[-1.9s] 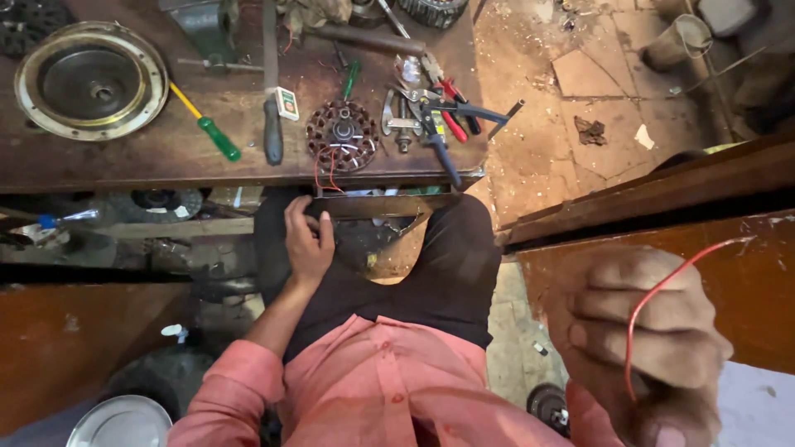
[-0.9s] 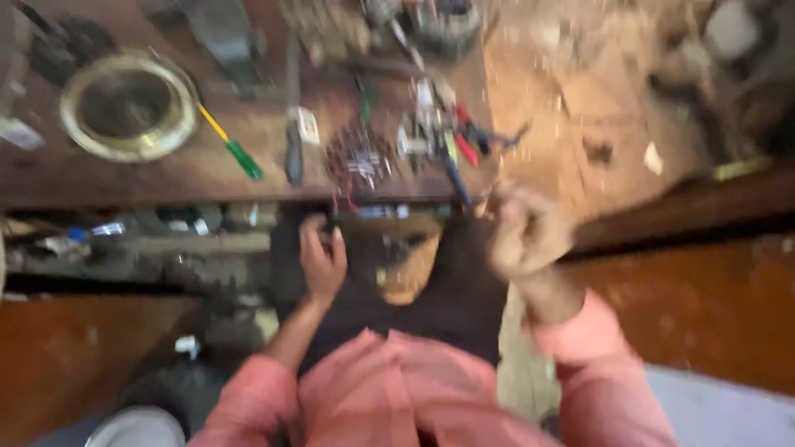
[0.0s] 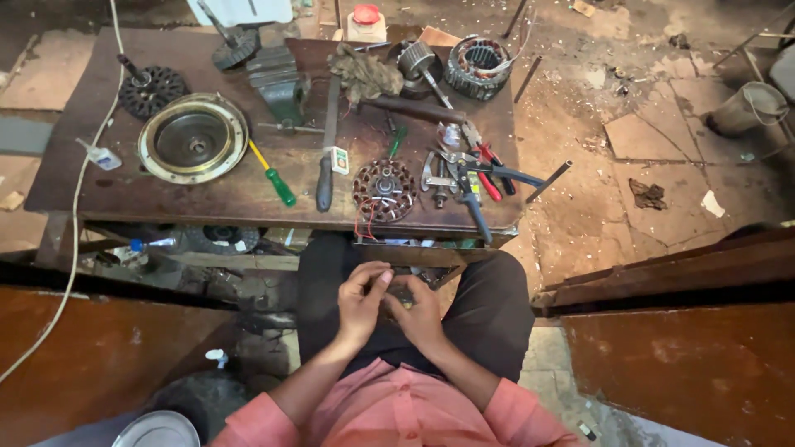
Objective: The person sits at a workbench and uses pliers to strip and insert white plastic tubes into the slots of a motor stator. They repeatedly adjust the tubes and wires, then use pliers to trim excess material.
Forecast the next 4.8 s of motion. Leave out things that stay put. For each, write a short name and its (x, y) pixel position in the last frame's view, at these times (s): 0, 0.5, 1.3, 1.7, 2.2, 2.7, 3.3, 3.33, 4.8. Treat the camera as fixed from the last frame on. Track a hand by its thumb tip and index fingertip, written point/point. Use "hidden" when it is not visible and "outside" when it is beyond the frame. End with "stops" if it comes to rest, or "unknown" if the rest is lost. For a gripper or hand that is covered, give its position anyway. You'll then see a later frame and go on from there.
short red wire: hidden hidden hidden (372, 283) (369, 291) (367, 295) (365, 300) (365, 300) (377, 281)
left hand: (386, 276)/(387, 272) (371, 271)/(372, 272) (354, 267)/(369, 267) (365, 279)/(368, 277) (359, 296)/(363, 287) (357, 298)/(357, 296) (356, 310)/(353, 309) (356, 311)/(352, 310) (373, 281)/(363, 297)
right hand: (387, 298)/(394, 283) (375, 289)/(372, 281) (372, 291)/(366, 286) (372, 288)/(372, 284) (375, 292)/(370, 286) (371, 301)/(366, 294) (376, 307)/(369, 294) (377, 307)/(368, 294) (386, 286)/(388, 275)

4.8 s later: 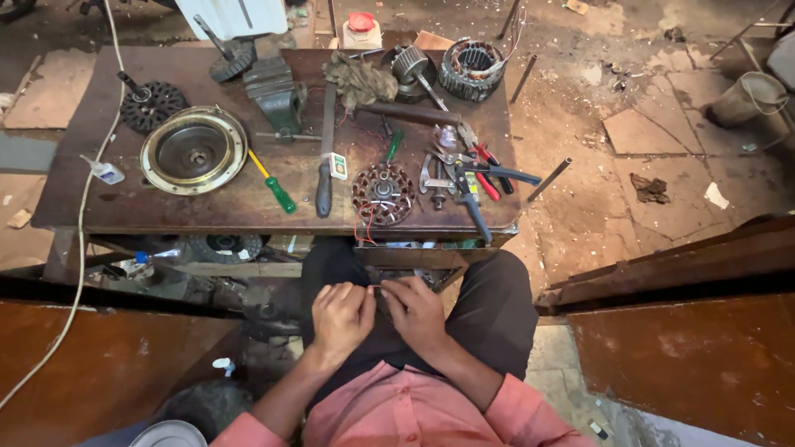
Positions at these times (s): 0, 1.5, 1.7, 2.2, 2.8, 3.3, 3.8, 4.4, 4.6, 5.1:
short red wire: (375, 287) (391, 273) (389, 275) (393, 275) hidden hidden hidden hidden hidden hidden
round copper-wound stator with shaft and white tubes: (383, 195) (383, 195) (383, 195) (383, 195) (383, 195) (383, 195) (386, 205) (393, 273) (393, 289) (402, 294)
left hand: (371, 288)/(362, 303) (378, 224)/(360, 203) (376, 220)/(358, 200) (370, 228)/(367, 221) (360, 240)/(357, 233) (334, 223)/(318, 205) (389, 193)/(388, 177) (392, 236)/(389, 235) (393, 253)/(393, 251) (402, 260)/(411, 244)
right hand: (385, 291)/(386, 280) (400, 279)/(397, 270) (399, 279)/(396, 271) (403, 279)/(400, 271) (416, 177)/(399, 165) (404, 171)/(384, 164) (401, 192)/(377, 175) (421, 213)/(394, 209) (419, 228)/(393, 227) (425, 240)/(378, 234)

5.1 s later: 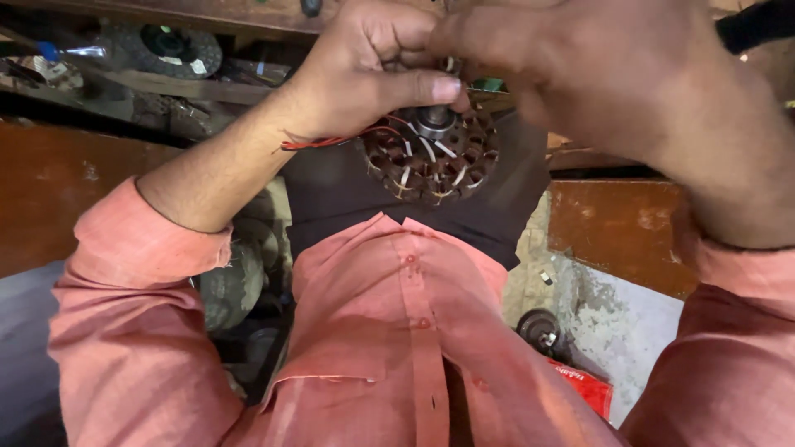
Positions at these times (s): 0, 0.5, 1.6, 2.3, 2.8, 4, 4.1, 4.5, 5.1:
round copper-wound stator with shaft and white tubes: (430, 147) (425, 10) (422, 4) outside hidden (404, 2) outside outside outside
left hand: (449, 91)/(468, 63) outside outside outside outside outside outside outside outside
right hand: (513, 58)/(430, 28) (467, 17)/outside outside outside outside outside outside outside outside

